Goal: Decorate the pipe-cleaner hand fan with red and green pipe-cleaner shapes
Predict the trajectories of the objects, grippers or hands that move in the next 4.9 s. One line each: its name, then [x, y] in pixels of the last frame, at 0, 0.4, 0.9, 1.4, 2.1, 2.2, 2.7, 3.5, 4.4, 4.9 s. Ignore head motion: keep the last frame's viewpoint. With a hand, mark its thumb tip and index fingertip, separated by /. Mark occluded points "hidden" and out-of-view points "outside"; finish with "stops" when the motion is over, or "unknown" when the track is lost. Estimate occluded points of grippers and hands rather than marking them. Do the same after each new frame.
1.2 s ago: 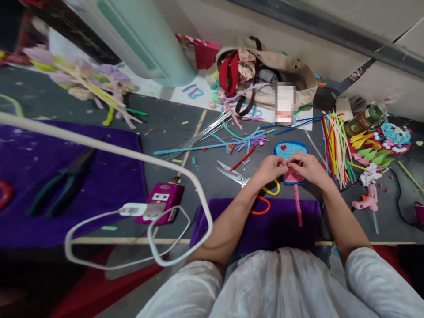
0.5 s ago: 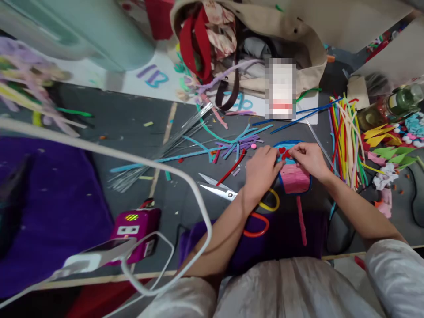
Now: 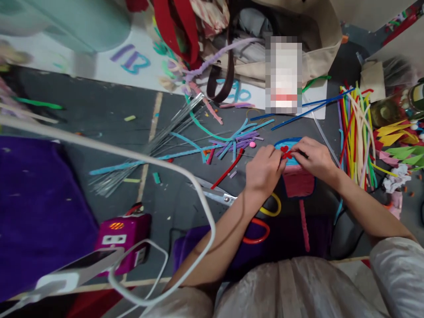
small red pipe-cleaner shape: [287, 155] [285, 154] [284, 154] [286, 154] [284, 154] [284, 154] [284, 154] [297, 169] [284, 173] [287, 175]
pink hot glue gun: [396, 203] [396, 203] [396, 203] [396, 203] [396, 203] [396, 203] [396, 203] [396, 203] [387, 211] [403, 216]
left hand: [285, 160]/[281, 159] [282, 158]/[279, 160] [281, 157]/[279, 159] [282, 159]/[280, 159] [280, 158]/[279, 159] [280, 158]/[279, 159] [280, 158]/[280, 159] [305, 175]/[296, 165] [289, 184]/[277, 169] [289, 184]/[282, 168]
right hand: [293, 152]/[289, 153] [289, 151]/[287, 154] [291, 150]/[288, 152] [297, 153]/[294, 153] [289, 152]/[286, 154] [289, 152]/[286, 154] [290, 152]/[288, 154] [309, 175]/[307, 168] [382, 213]/[377, 217] [395, 215]/[392, 219]

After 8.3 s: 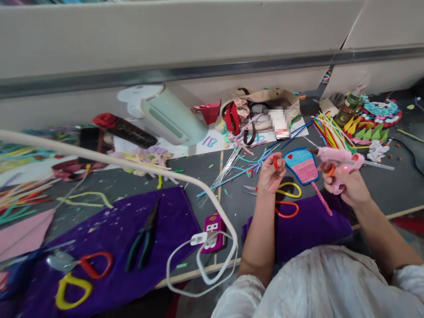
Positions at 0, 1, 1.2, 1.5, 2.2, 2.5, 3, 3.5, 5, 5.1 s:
small red pipe-cleaner shape: [276, 163] [285, 156] [285, 156] [285, 156] [291, 160] stops
pink hot glue gun: [340, 163] [384, 167] [382, 165] [384, 169] stops
left hand: [279, 165]/[278, 156] [289, 158]/[284, 154] [289, 157]/[284, 154] [288, 156]/[283, 153] [285, 161]/[284, 158] [286, 161]/[286, 160] [286, 159]/[286, 160] [286, 158]/[287, 162] [274, 153]/[275, 152] [273, 152]/[274, 151]
right hand: [332, 168]/[324, 168] [378, 168]/[381, 176] [374, 166]/[383, 177] [312, 165]/[310, 166] [295, 158]/[296, 162] [294, 157]/[295, 162] [294, 157]/[295, 162] [291, 155]/[293, 158] [298, 155]/[291, 156] [296, 160]/[289, 160]

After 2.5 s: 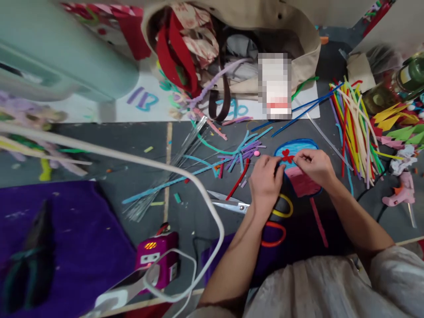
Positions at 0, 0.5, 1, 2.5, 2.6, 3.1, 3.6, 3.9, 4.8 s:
left hand: [283, 164]/[283, 160] [283, 160]/[283, 160] [283, 159]/[283, 161] [266, 155]/[268, 150] [264, 154]/[267, 150] [262, 154]/[267, 150] stops
right hand: [295, 159]/[295, 164] [295, 157]/[295, 164] [291, 154]/[293, 157] [304, 160]/[292, 156] [299, 165]/[287, 160] [298, 164]/[287, 158] [306, 159]/[293, 153] [300, 158]/[288, 155] [325, 180]/[322, 178]

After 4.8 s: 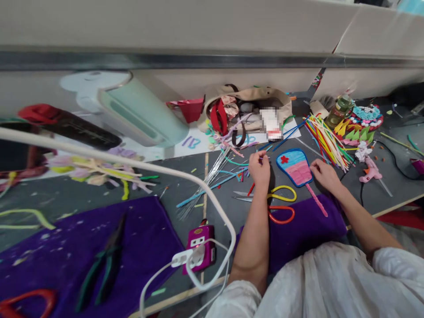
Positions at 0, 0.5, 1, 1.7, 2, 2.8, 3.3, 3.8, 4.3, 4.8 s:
blue and pink pipe-cleaner fan: [296, 168] [296, 168] [296, 168] [297, 161] [291, 159] [287, 160] stops
small red pipe-cleaner shape: [285, 161] hidden hidden [287, 153] [279, 151] [274, 154] stops
left hand: [265, 157]/[268, 154] [287, 169]/[290, 161] [288, 169]/[290, 163] [261, 150]/[262, 150] [263, 147]/[272, 151] [274, 150]/[273, 151] [265, 144]/[270, 147] [274, 149]/[272, 150] [270, 148]/[271, 149] [275, 150]/[273, 151]
right hand: [311, 168]/[309, 169] [314, 188]/[311, 188] [315, 189]/[311, 189] [312, 188]/[313, 191] [305, 191]/[306, 193] [302, 192]/[302, 192] stops

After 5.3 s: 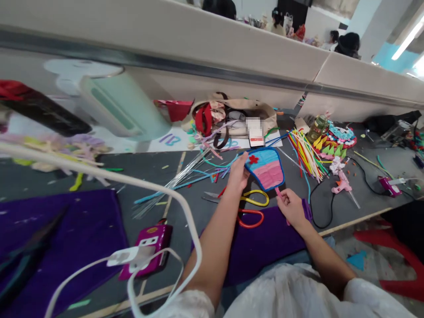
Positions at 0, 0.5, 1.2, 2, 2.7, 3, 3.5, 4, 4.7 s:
blue and pink pipe-cleaner fan: [266, 169] [274, 173] stops
small red pipe-cleaner shape: [254, 161] [265, 163] stops
long green pipe cleaner: hidden hidden hidden [333, 147] [298, 155] [296, 160] [268, 137] [291, 140] [304, 147]
left hand: [248, 153]/[249, 155] [235, 153]/[236, 154] [240, 158]/[239, 156] [238, 157]/[236, 156] [266, 164]/[268, 158] [268, 169]/[269, 169] [260, 160]/[267, 156] [270, 172]/[271, 170] [253, 165]/[255, 161]
right hand: [278, 198]/[279, 200] [306, 184]/[305, 188] [281, 200]/[283, 200] [349, 149]/[348, 149] [335, 148]/[333, 150] [322, 145]/[321, 149] [302, 152]/[303, 150] [272, 158]/[272, 160] [282, 155]/[282, 157]

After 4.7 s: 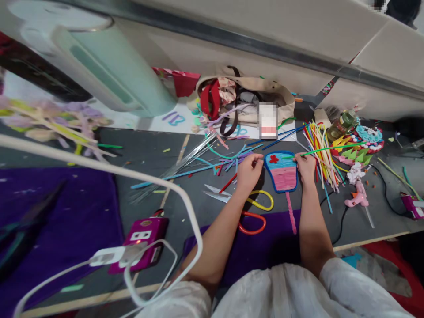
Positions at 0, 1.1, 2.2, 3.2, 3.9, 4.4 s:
long green pipe cleaner: [323, 149] [328, 147] [327, 150] [324, 145] [325, 142] [303, 147]
left hand: [262, 162]/[264, 158] [272, 169]/[274, 166] [280, 171]/[277, 158] [260, 158]/[260, 150] [262, 156]/[263, 155] [278, 167]/[276, 172]
right hand: [296, 154]/[295, 156] [293, 151]/[293, 155] [293, 148]/[293, 152] [295, 150]/[296, 156] [296, 148]/[297, 153] [285, 158]/[287, 159]

